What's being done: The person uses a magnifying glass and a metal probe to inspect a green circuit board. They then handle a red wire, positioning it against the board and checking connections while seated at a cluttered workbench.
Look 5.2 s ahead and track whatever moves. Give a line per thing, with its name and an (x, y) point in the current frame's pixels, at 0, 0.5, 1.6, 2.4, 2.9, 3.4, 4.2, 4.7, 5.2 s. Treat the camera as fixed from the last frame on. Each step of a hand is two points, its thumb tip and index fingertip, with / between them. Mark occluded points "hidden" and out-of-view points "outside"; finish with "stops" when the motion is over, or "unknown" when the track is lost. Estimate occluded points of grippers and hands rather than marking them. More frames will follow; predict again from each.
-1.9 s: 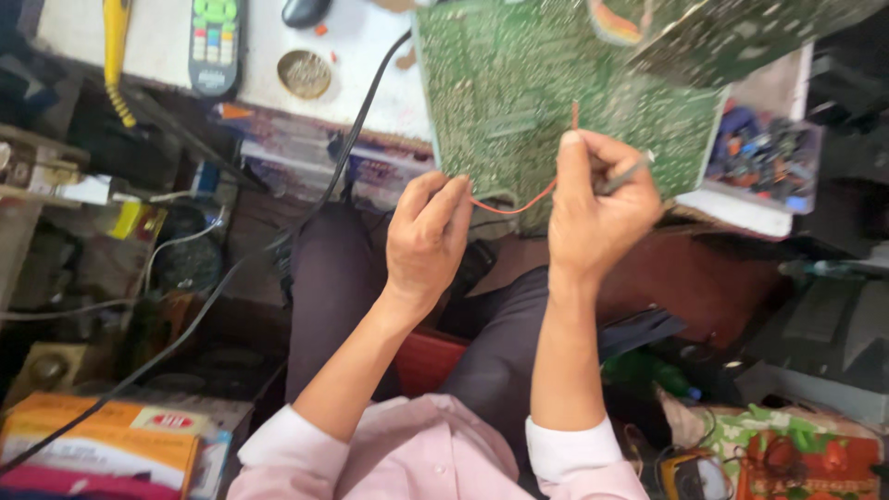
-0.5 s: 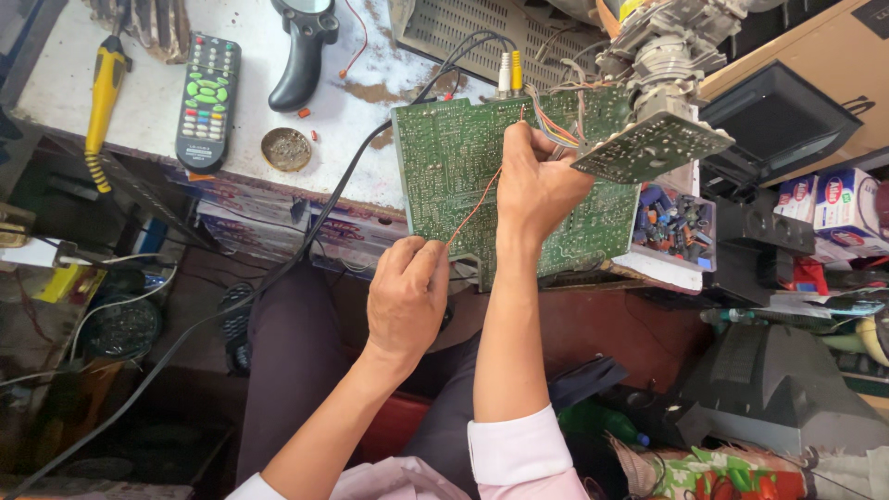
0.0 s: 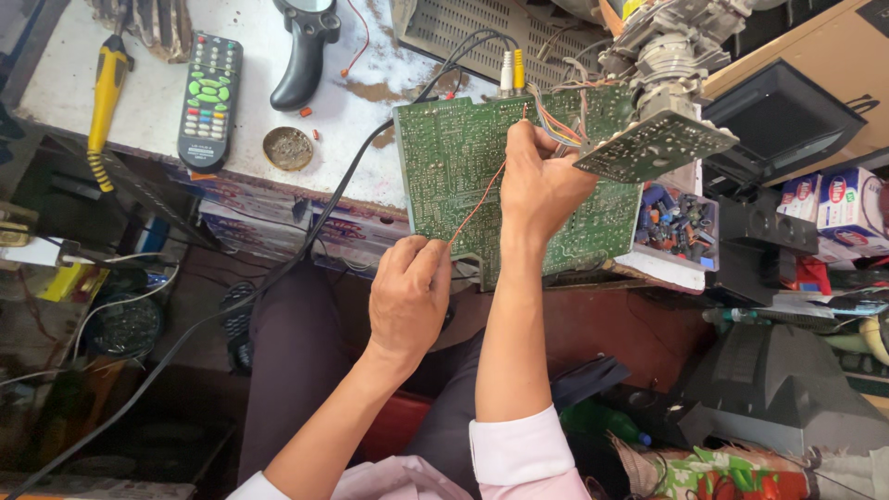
left hand: (447, 255)/(441, 243) (447, 248)/(442, 238) (437, 242)/(436, 225) stops
right hand: (526, 123)/(535, 143) (527, 116)/(532, 119) (523, 119)/(516, 131) (527, 114)/(537, 129) (526, 117)/(537, 139) (525, 118)/(531, 138) stops

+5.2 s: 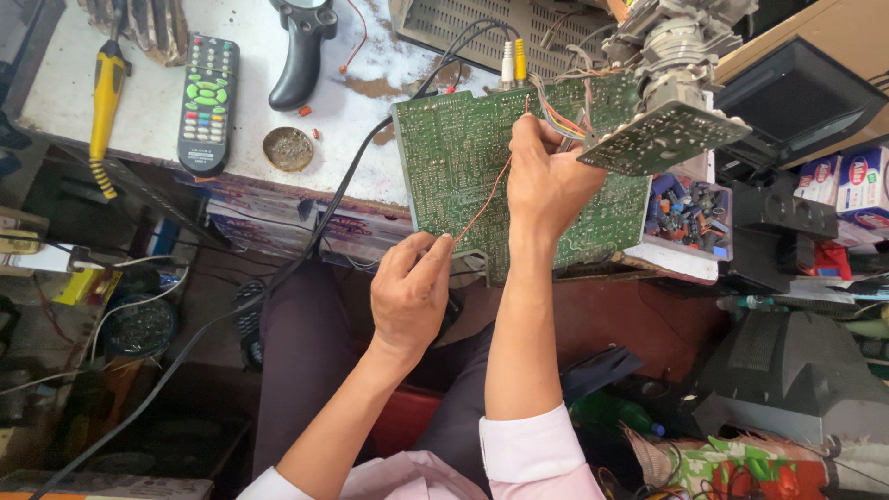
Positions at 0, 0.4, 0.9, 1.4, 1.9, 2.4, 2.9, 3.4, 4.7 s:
short red wire: (496, 183) (501, 185) (501, 182) (501, 182) (506, 178) (508, 179) (513, 182) (513, 183) (525, 268)
flat metal probe tool: (565, 144) (562, 142) (558, 140) (559, 140) (569, 141) (573, 142) (577, 145) (579, 145) (594, 231)
left hand: (447, 252)/(446, 235) (449, 249)/(448, 232) (449, 246)/(448, 229) (451, 246)/(448, 228) (456, 247)/(455, 229) (456, 247)/(455, 231) (460, 249)/(459, 232) (461, 250)/(460, 233) (464, 266)/(462, 251)
right hand: (527, 118)/(536, 136) (521, 118)/(518, 134) (513, 113)/(513, 127) (513, 113)/(516, 126) (534, 115)/(534, 134) (537, 116)/(551, 135) (542, 121)/(555, 133) (545, 118)/(556, 125) (550, 200)/(548, 209)

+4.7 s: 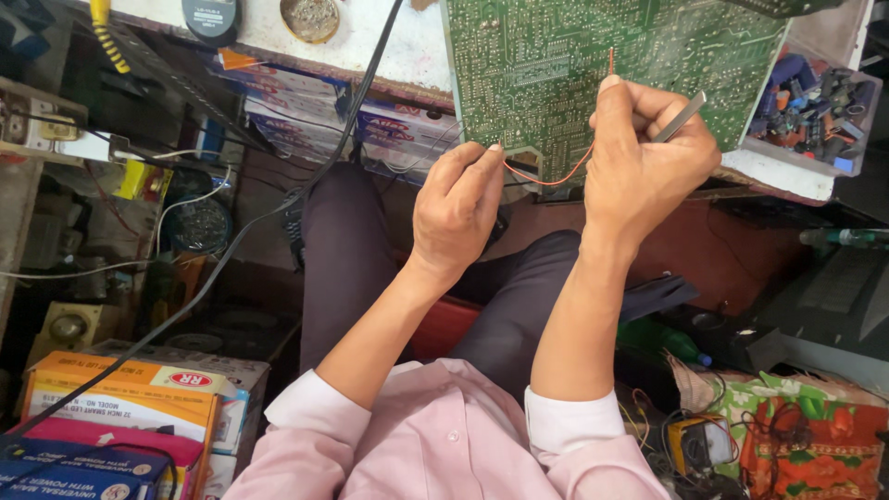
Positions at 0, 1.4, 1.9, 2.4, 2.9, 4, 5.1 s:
short red wire: (572, 171) (589, 69) (585, 67) (586, 67) (587, 68) (590, 61) (592, 57)
flat metal probe tool: (672, 125) (680, 18) (679, 12) (681, 9) (684, 8) (688, 3) (689, 0)
left hand: (497, 166)/(496, 146) (517, 159)/(514, 138) (518, 158)/(518, 137) (517, 158)/(519, 137) (519, 160)/(521, 139) (521, 155)/(521, 134) (524, 153)/(526, 132)
right hand: (618, 81)/(613, 94) outside outside outside outside outside outside

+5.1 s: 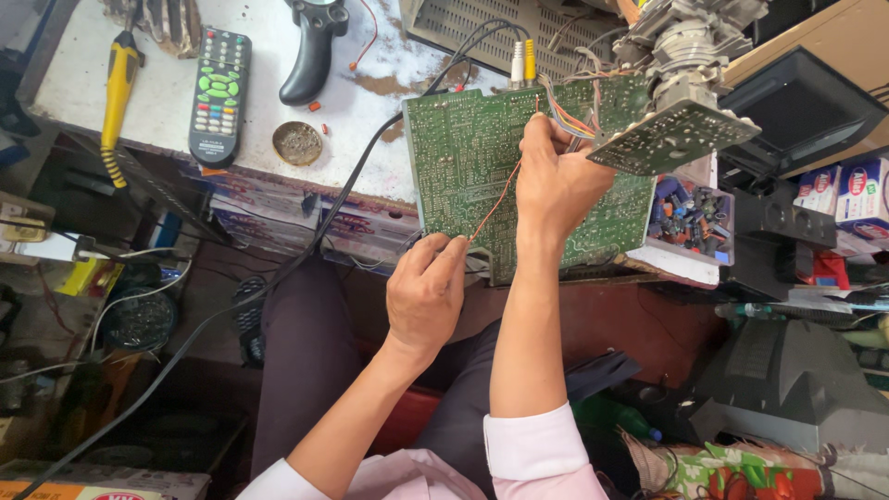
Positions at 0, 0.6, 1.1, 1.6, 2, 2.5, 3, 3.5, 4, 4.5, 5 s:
left hand: (460, 254)/(460, 237) (465, 246)/(462, 229) (455, 241)/(454, 228) (448, 232)/(448, 222) (454, 230)/(454, 221) (453, 232)/(453, 222) (455, 233)/(456, 222) (456, 235)/(459, 226) stops
right hand: (541, 117)/(544, 134) (544, 113)/(551, 120) (543, 107)/(549, 115) (540, 98)/(552, 125) (542, 97)/(551, 130) (538, 97)/(554, 126) (541, 101)/(556, 126) (547, 112)/(559, 114) (547, 116)/(557, 126) (545, 116)/(550, 133) (545, 116)/(548, 134)

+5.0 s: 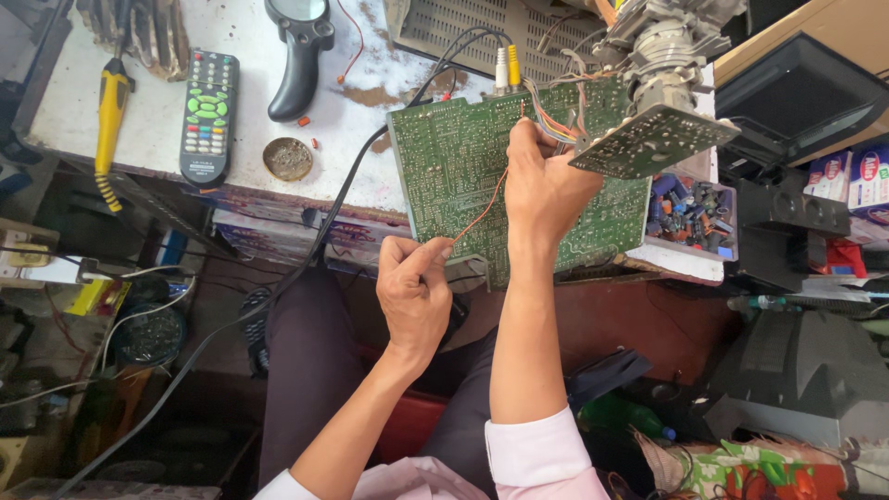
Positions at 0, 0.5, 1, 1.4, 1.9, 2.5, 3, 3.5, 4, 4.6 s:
right hand: (525, 121)/(529, 139) (523, 120)/(529, 139) (524, 123)/(532, 141) (526, 122)/(530, 138) (526, 122)/(532, 140) (525, 122)/(529, 138) (525, 123)/(528, 140) (525, 122)/(527, 142) (528, 117)/(535, 120) (528, 122)/(529, 138)

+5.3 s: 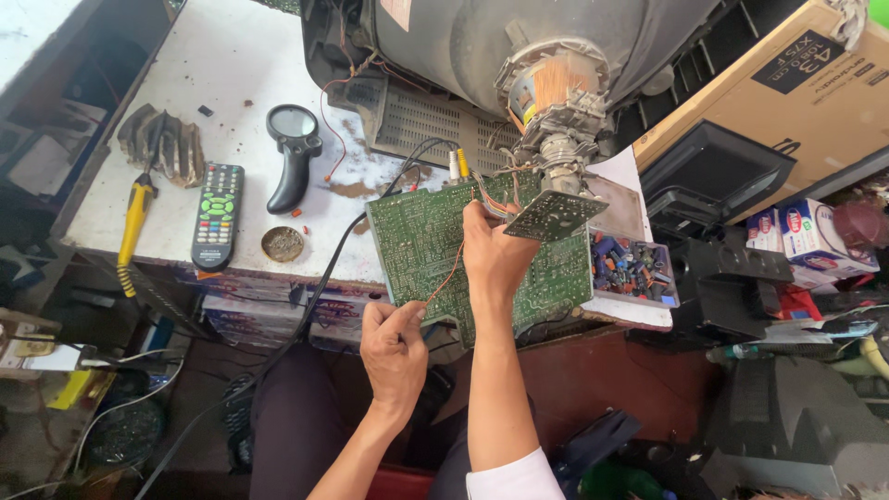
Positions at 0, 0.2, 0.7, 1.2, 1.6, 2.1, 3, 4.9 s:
short red wire: (457, 257) (457, 257) (457, 258) (459, 260) (460, 265) (459, 265) (437, 393) outside
flat metal probe tool: hidden hidden hidden hidden hidden (507, 224) (514, 363) hidden
left hand: (418, 313)/(419, 304) (418, 312)/(419, 303) (418, 313)/(419, 303) (418, 316)/(421, 306) (418, 318)/(420, 310) (418, 319)/(419, 308) (388, 377)/(390, 368) unknown
right hand: (478, 203)/(480, 220) (477, 203)/(480, 220) (478, 202)/(480, 216) (479, 205)/(481, 213) (477, 209)/(482, 206) (476, 200)/(490, 222) (474, 349)/(473, 355) (422, 456)/(420, 462)

